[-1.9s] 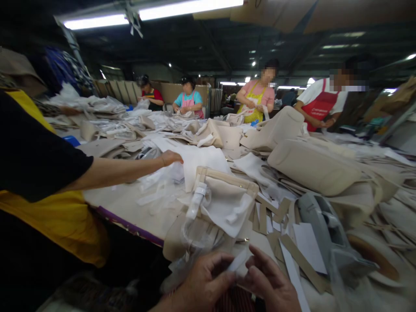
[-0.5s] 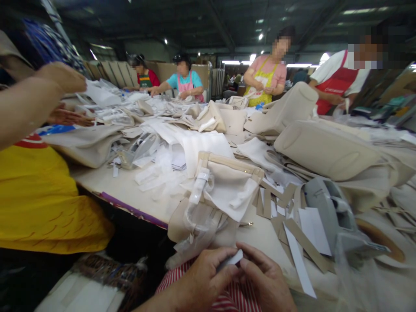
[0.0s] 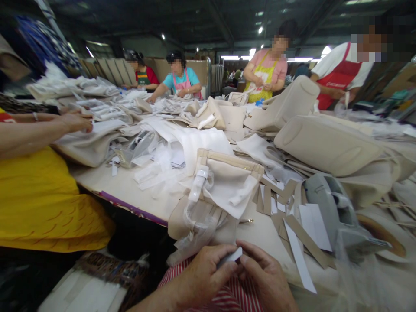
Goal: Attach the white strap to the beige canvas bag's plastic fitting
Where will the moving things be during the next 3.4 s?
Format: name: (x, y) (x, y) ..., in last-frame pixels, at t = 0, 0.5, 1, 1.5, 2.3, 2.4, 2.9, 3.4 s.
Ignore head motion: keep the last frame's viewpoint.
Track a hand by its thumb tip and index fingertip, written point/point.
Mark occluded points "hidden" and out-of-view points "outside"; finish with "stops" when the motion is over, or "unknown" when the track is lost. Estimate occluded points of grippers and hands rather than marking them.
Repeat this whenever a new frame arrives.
left hand: (239, 263)/(246, 266) (238, 264)/(245, 263) (238, 264)/(246, 263) (238, 268)/(245, 257) (240, 263)/(244, 261) stops
right hand: (241, 254)/(236, 244) (241, 255)/(236, 244) (241, 256)/(236, 245) (242, 256)/(236, 246) (241, 258)/(237, 245) (240, 258)/(236, 245) (240, 257)/(236, 249) (239, 259)/(237, 254)

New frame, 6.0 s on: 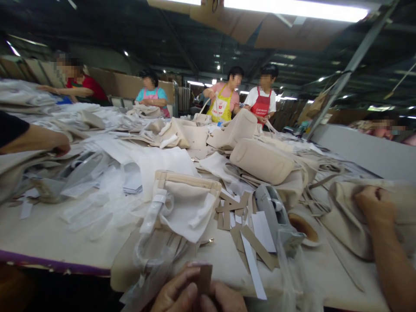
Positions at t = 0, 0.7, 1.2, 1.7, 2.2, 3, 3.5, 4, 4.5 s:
long strap in translucent white wrap: (148, 282) (148, 282) (142, 286) (148, 284) (156, 281) (162, 287) (161, 293) outside outside

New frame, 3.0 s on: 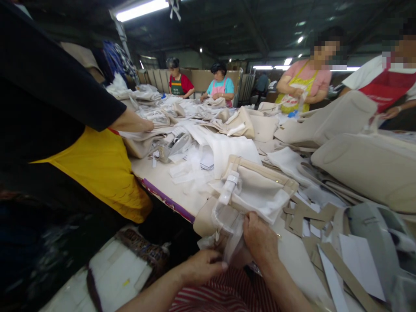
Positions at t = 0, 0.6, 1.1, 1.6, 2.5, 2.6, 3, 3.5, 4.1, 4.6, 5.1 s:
long strap in translucent white wrap: (229, 248) (229, 252) (201, 269) (196, 275) (77, 222) (109, 222) (225, 234) (239, 245) (243, 240) (246, 251) (247, 253)
left hand: (226, 267)/(225, 272) (227, 271)/(225, 277) (178, 304)/(178, 304) (179, 296)/(185, 302) outside (90, 182)/(88, 157) (214, 247)/(213, 232) (227, 260)/(227, 252) (241, 246)/(237, 258) (242, 261)/(242, 268) (242, 260)/(242, 262)
right hand: (248, 219)/(249, 222) (248, 218)/(250, 221) (248, 220)/(250, 221) (219, 272)/(210, 258) (221, 252)/(214, 257) unknown

